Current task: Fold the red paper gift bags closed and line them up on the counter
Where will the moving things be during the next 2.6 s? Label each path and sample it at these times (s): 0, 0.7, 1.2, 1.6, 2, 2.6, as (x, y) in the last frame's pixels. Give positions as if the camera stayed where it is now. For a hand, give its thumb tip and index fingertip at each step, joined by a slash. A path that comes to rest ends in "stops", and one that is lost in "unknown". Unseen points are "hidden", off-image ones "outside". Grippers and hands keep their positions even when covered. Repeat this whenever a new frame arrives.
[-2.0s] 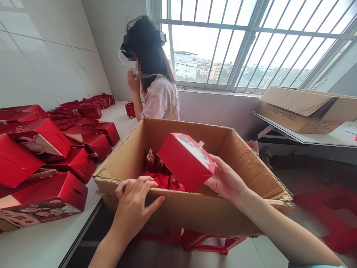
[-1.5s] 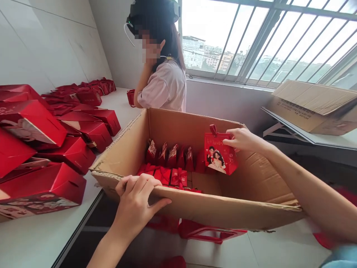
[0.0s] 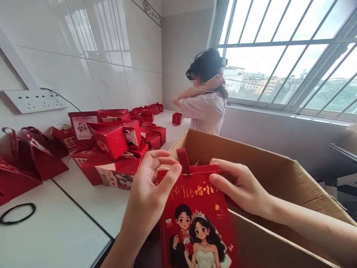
red gift bag with cartoon bride and groom: (196, 222) outside hidden hidden hidden hidden
left hand: (175, 163)/(167, 159) (100, 215)/(114, 195) outside outside outside outside
right hand: (207, 174)/(212, 186) (121, 211)/(132, 209) outside outside outside outside

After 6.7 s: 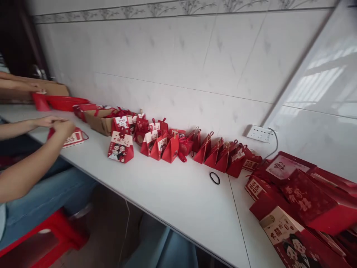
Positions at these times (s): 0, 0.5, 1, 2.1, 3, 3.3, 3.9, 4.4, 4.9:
red floral gift bag with gold Chinese characters: (312, 199) (312, 199) (312, 199) (210, 191) (196, 186) (196, 188) (199, 183) (193, 188) (194, 189)

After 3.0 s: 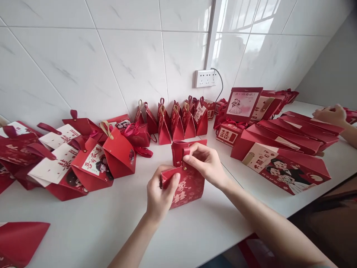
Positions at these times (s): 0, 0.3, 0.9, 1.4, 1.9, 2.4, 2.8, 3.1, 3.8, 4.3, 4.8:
red floral gift bag with gold Chinese characters: (184, 185) (186, 186) (185, 179) (182, 190) (184, 190) (182, 192) (180, 194) (181, 193) stops
left hand: (177, 172)/(176, 171) (180, 174)/(180, 174) (176, 186)/(185, 164) (173, 175)/(179, 176) (176, 177)/(189, 171) (175, 176)/(185, 172) (176, 176)/(185, 170) (175, 177)/(185, 168) (176, 176)/(185, 166) stops
right hand: (183, 155)/(189, 158) (185, 161)/(191, 164) (179, 194)/(176, 157) (184, 170)/(183, 162) (187, 177)/(188, 169) (189, 175)/(180, 179) (185, 177)/(184, 180) (186, 175)/(186, 181) (184, 176)/(184, 176) stops

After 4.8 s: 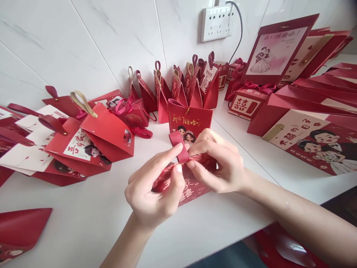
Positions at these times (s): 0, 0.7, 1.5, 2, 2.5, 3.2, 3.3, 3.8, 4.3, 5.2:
red gift bag with cartoon bride and groom: (190, 123) (190, 126) (187, 171) (184, 183) (189, 179) (189, 178) (190, 177) (191, 181) (189, 180) (198, 128)
red floral gift bag with gold Chinese characters: (187, 180) (126, 149) (137, 137) (137, 137) (137, 137) (137, 137) (137, 137) (137, 137) (137, 137) (162, 159)
left hand: (176, 163)/(187, 145) (101, 148)/(58, 134) (174, 157)/(176, 164) (176, 177)/(184, 181) (179, 168)/(191, 148) (176, 160)/(185, 143) (175, 159)/(185, 142) (178, 166)/(188, 148) (177, 161)/(183, 143) (140, 146)/(138, 147)
right hand: (190, 163)/(190, 163) (200, 119)/(198, 115) (203, 150)/(199, 133) (194, 166)/(188, 170) (191, 167)/(192, 163) (189, 161)/(192, 162) (187, 162)/(191, 163) (190, 160)/(186, 167) (196, 159)/(190, 164) (208, 122)/(215, 96)

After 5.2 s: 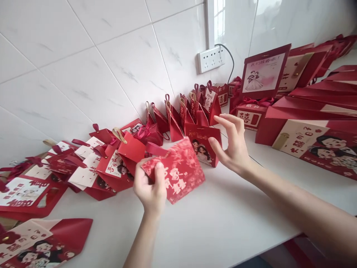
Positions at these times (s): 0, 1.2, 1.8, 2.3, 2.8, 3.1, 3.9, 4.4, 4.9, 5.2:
red floral gift bag with gold Chinese characters: (176, 171) (197, 188) (197, 187) (197, 186) (188, 176) (194, 163) (204, 174) (178, 157) (182, 161) (192, 138)
left hand: (159, 162)/(158, 163) (186, 170)/(190, 159) (187, 169)/(191, 159) (185, 171)/(189, 159) (152, 158)/(151, 148) (183, 160)/(177, 151) (196, 175)/(188, 159) (165, 160)/(163, 151) (162, 160)/(160, 150) (168, 179)/(171, 158)
right hand: (210, 139)/(211, 120) (198, 165)/(196, 167) (197, 165)/(197, 169) (202, 167)/(195, 158) (194, 155)/(193, 147) (201, 142)/(199, 135) (207, 134)/(212, 144) (198, 151)/(195, 151) (196, 157)/(198, 154) (211, 133)/(196, 135)

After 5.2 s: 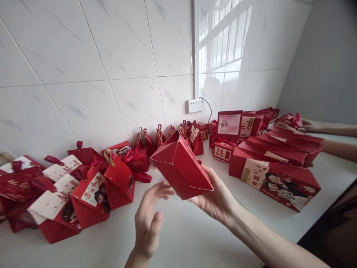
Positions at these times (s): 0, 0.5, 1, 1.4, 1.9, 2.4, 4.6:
red floral gift bag with gold Chinese characters: (181, 167) (205, 207) outside hidden hidden hidden hidden
left hand: (160, 204)/(163, 184) (194, 233)/(188, 204) unknown
right hand: (197, 165)/(185, 165) (254, 222)/(236, 196) unknown

